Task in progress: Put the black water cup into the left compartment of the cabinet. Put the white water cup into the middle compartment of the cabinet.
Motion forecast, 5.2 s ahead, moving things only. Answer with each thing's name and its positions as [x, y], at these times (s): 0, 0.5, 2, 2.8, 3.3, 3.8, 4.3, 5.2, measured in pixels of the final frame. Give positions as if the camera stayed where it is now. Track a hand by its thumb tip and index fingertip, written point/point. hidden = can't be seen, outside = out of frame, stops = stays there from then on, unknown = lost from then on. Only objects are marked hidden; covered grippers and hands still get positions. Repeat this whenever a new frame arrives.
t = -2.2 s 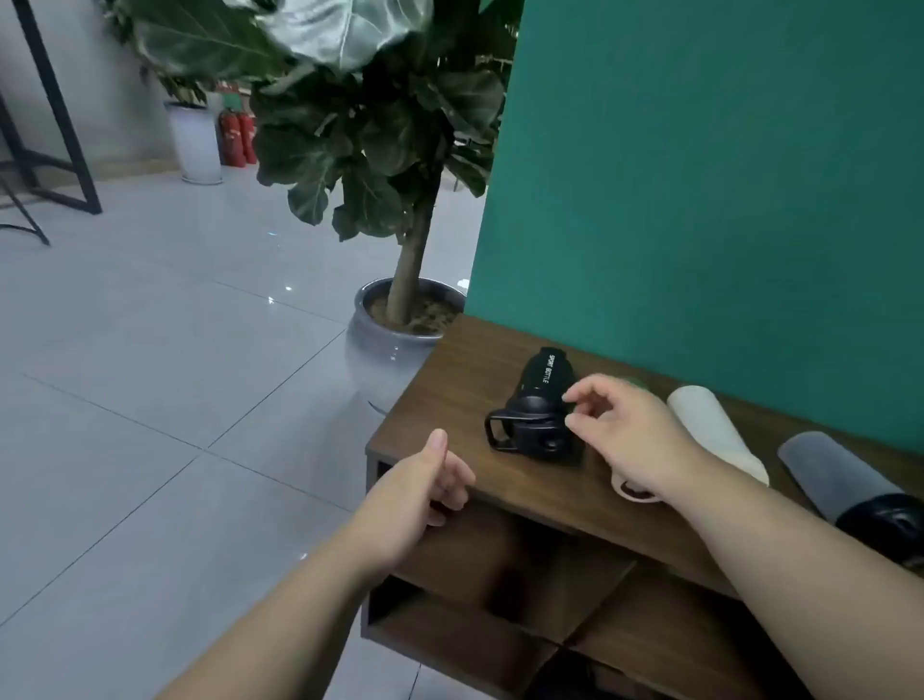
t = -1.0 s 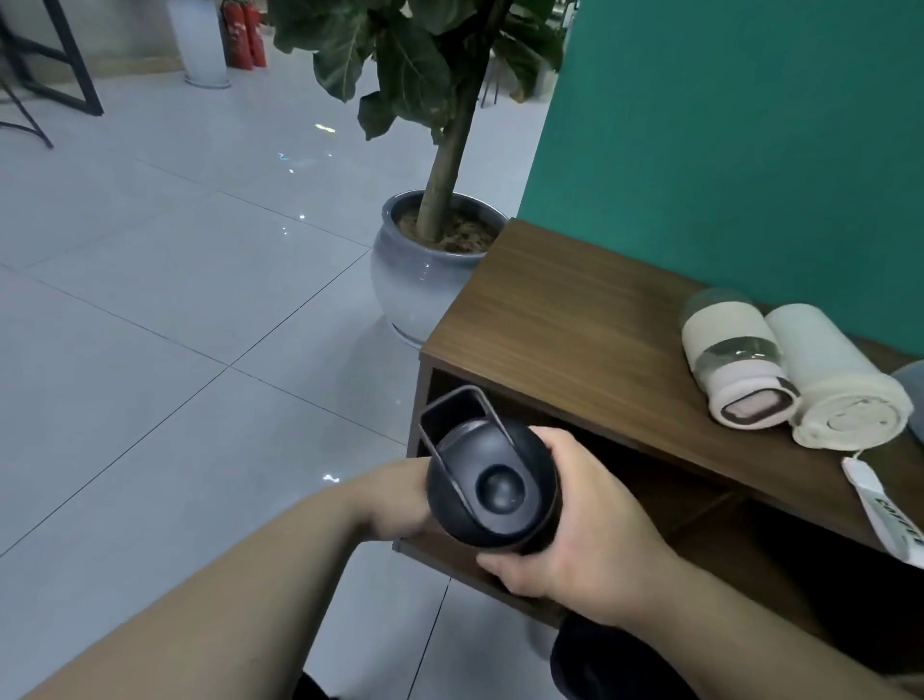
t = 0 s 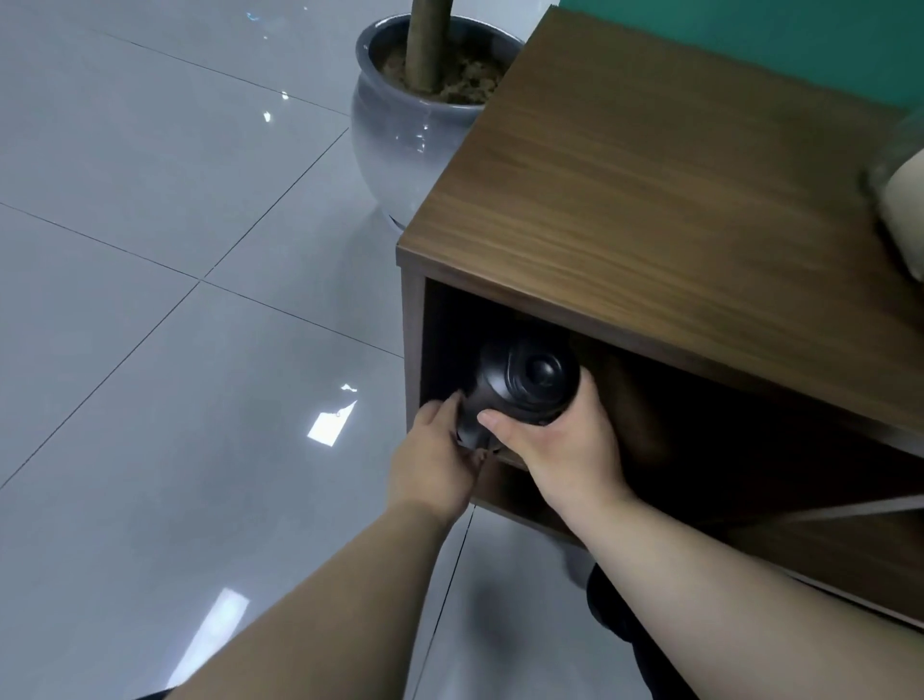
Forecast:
glass bottle with cream sleeve and pinkish-white lid: [901, 202] [901, 202] [901, 202] [901, 202] outside [895, 214] [692, 548] [626, 436]
left hand: [482, 448]/[467, 394] [480, 442]/[453, 397] [474, 437]/[445, 393] [534, 547]/[504, 510] [787, 610]/[753, 540] [710, 562]/[674, 493] outside/[626, 550] [610, 491]/[596, 412]
right hand: [470, 419]/[538, 368] [476, 439]/[534, 375] [496, 449]/[519, 423] [589, 573]/[585, 513] outside outside outside/[888, 501] [624, 456]/[676, 402]

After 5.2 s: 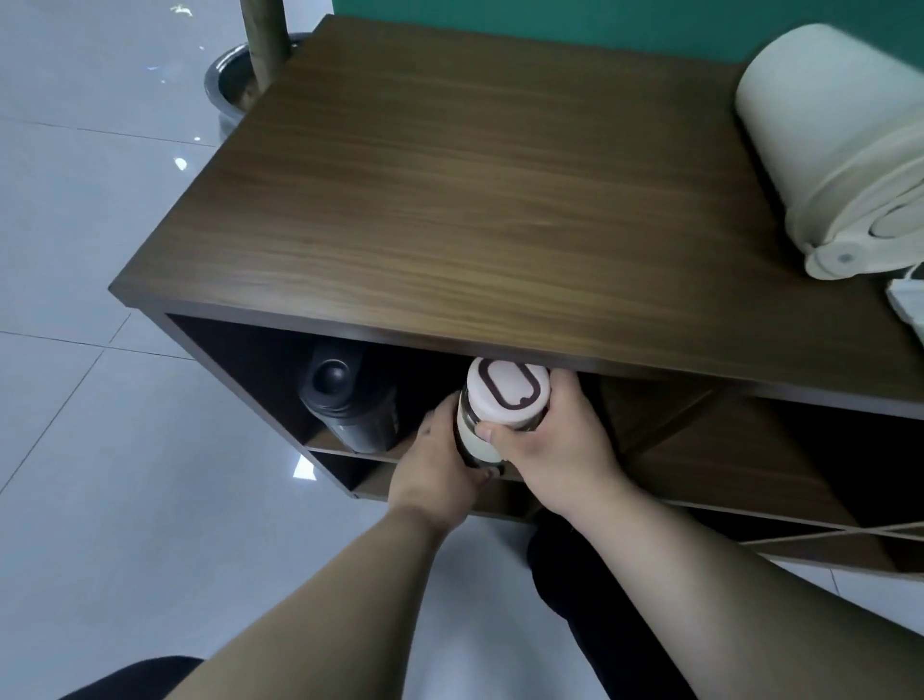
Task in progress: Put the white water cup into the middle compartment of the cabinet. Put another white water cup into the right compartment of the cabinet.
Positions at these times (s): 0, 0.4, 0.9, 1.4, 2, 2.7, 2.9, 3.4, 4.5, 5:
cream coffee tumbler with strap: [840, 147] [840, 147] [840, 147] [840, 147] [840, 147] [840, 147] [840, 147] [874, 140] [704, 436] [699, 437]
left hand: [495, 467]/[472, 395] [491, 468]/[465, 390] [486, 467]/[456, 382] [485, 467]/[447, 381] [478, 497]/[452, 411] [683, 567]/[677, 509] [711, 540]/[694, 496] [669, 545]/[674, 532] [712, 495]/[681, 434] [690, 484]/[661, 452]
right hand: [475, 433]/[514, 371] [479, 435]/[524, 369] [470, 434]/[541, 371] [471, 432]/[540, 375] [486, 486]/[589, 381] outside [851, 259]/outside [894, 179]/outside [734, 475]/[754, 382] [724, 475]/[740, 385]

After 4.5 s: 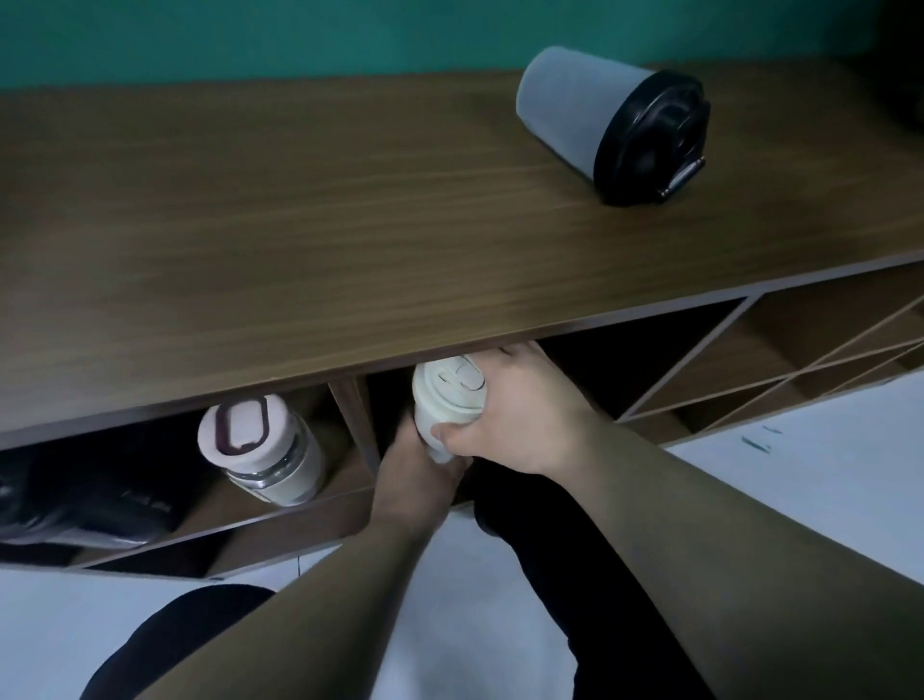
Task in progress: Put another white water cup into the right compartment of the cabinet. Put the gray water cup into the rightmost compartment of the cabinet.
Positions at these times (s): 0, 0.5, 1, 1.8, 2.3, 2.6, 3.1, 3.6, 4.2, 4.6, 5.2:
translucent gray shaker cup with black lid: [614, 126] [614, 126] [614, 126] [614, 126] [614, 126] [614, 126] [614, 126] [608, 123] [618, 182] [711, 433] [604, 411]
left hand: [474, 448]/[442, 404] [467, 443]/[443, 423] [460, 451]/[431, 428] [461, 447]/[444, 415] [474, 449]/[443, 403] [472, 487]/[425, 428] [507, 499]/[506, 479] [557, 451]/[574, 452] [538, 479]/[561, 481] [582, 539]/[564, 457] [607, 458]/[610, 387]
right hand: [439, 433]/[448, 347] [440, 434]/[442, 351] [441, 427]/[457, 346] [436, 428]/[480, 358] [437, 443]/[487, 352] [489, 474]/[541, 360] [620, 432]/[611, 405] [626, 133]/[789, 65] [637, 206]/[703, 149] [808, 550]/[824, 351] [622, 454]/[609, 337]

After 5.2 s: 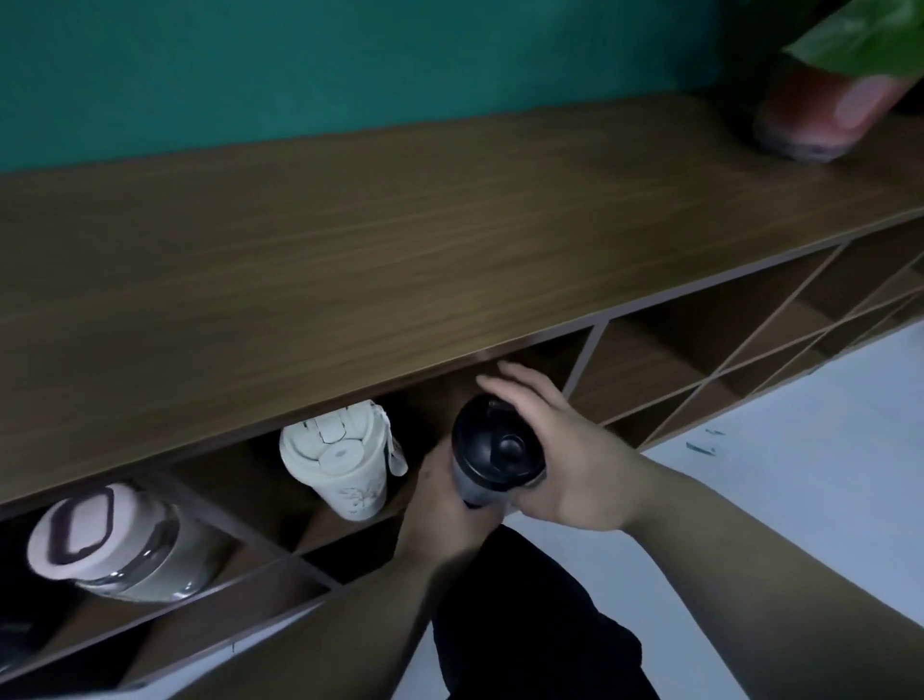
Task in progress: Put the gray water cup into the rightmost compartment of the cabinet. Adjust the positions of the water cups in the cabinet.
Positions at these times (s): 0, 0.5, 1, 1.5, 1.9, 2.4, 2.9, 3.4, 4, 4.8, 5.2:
translucent gray shaker cup with black lid: [495, 450] [474, 422] [474, 421] [475, 420] [476, 419] stops
left hand: [507, 498]/[493, 426] [494, 462]/[445, 425] [481, 468]/[438, 431] [480, 468]/[441, 430] [480, 469]/[441, 436] [483, 488]/[432, 433] [448, 589]/[453, 554] [364, 600]/[345, 555] [355, 518]/[281, 453] [359, 495]/[323, 445] [360, 496]/[321, 446]
right hand: [501, 498]/[477, 378] [460, 456]/[477, 361] [462, 455]/[475, 366] [462, 455]/[478, 365] [463, 453]/[479, 363] [490, 487]/[520, 376] [543, 467]/[538, 449] [389, 521]/[425, 452] [336, 503]/[381, 386] [318, 497]/[337, 408] [319, 502]/[339, 408]

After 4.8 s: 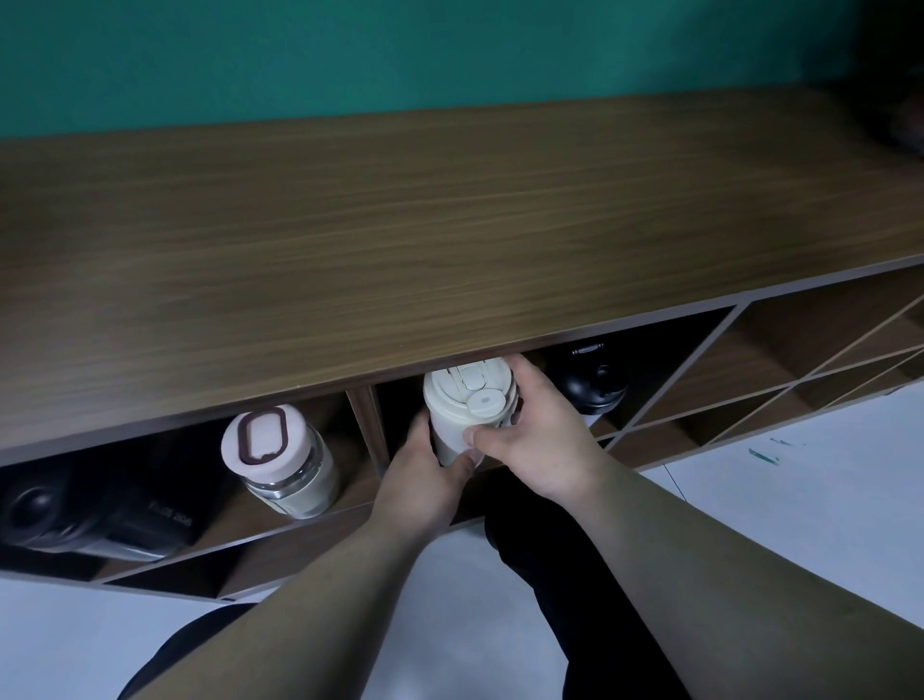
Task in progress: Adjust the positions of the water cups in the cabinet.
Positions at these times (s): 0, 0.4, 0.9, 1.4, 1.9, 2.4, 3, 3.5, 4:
black water bottle with loop handle: [94, 520] [94, 520] [94, 520] [94, 520] [94, 520] [94, 520] [112, 508] stops
left hand: [480, 445]/[444, 398] [481, 446]/[441, 399] [383, 568]/[389, 554] [298, 509]/[226, 446] [295, 502]/[274, 467] [296, 507]/[266, 467] [155, 570]/[104, 558] [145, 542]/[99, 527] [137, 536]/[95, 530]
right hand: [464, 437]/[474, 363] [464, 441]/[476, 363] [332, 567]/[339, 534] [242, 486]/[281, 415] [241, 487]/[249, 440] [236, 490]/[256, 429] [69, 553]/[115, 446] [68, 560]/[100, 459] [92, 553]/[97, 474]

